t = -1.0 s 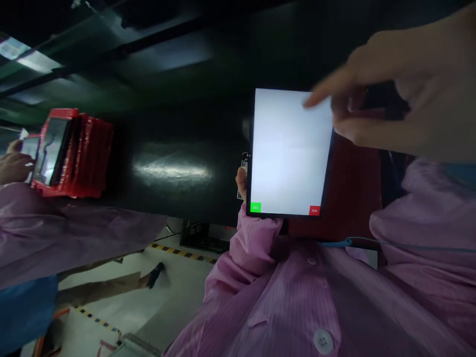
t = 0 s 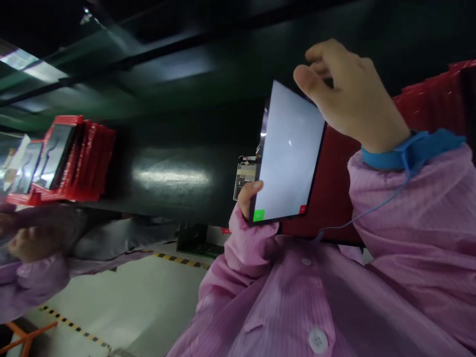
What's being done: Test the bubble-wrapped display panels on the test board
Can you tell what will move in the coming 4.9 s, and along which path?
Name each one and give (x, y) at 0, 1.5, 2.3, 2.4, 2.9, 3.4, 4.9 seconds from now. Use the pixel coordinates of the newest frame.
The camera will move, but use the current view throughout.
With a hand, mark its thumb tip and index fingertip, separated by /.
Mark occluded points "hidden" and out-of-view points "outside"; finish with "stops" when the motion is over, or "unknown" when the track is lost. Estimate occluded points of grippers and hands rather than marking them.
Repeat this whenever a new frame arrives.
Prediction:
display panel with black flex cable: (288, 156) (335, 169) (344, 170) (333, 175) (322, 181) (318, 180) (318, 180)
orange test board ribbon cable: hidden (260, 169) (260, 169) (260, 169) (260, 169) hidden (261, 156)
left hand: (280, 202)/(272, 176) (287, 224)/(289, 202) (282, 220)/(290, 202) (280, 219)/(286, 199) (280, 220)/(294, 207) (274, 172)/(278, 173) (275, 171)/(277, 176)
right hand: (297, 66)/(299, 66) (333, 106)/(348, 65) (383, 127)/(414, 75) (368, 132)/(386, 87) (324, 150)/(325, 137) (288, 177)/(290, 180) (281, 174)/(287, 179)

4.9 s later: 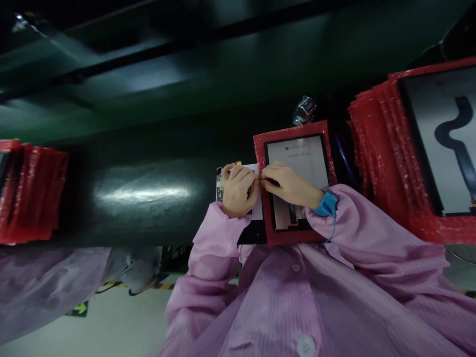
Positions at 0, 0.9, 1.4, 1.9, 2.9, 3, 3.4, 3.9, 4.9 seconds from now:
display panel with black flex cable: (299, 182) (298, 180) (269, 193) (231, 188) (171, 181) stops
red bubble-wrap sleeve: (297, 184) (296, 183) (269, 191) (231, 188) (171, 183) stops
orange test board ribbon cable: (241, 166) (238, 146) stops
left hand: (256, 179)/(258, 184) (294, 225)/(283, 202) (237, 215)/(233, 210) unknown
right hand: (262, 182)/(269, 186) (323, 116)/(317, 124) (320, 123)/(317, 118) (280, 161)/(276, 161) (276, 174)/(272, 171) (276, 174)/(272, 171) (275, 173)/(271, 169) (278, 167)/(272, 162) (279, 166)/(276, 158)

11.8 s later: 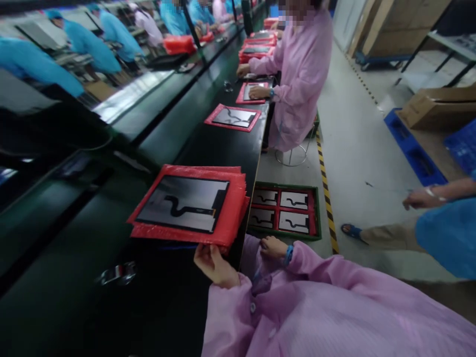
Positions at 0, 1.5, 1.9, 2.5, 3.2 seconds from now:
display panel on red bubble wrap: (184, 204) hidden hidden (196, 206) (204, 216)
left hand: (215, 243)/(204, 245) (208, 266)/(201, 255) unknown

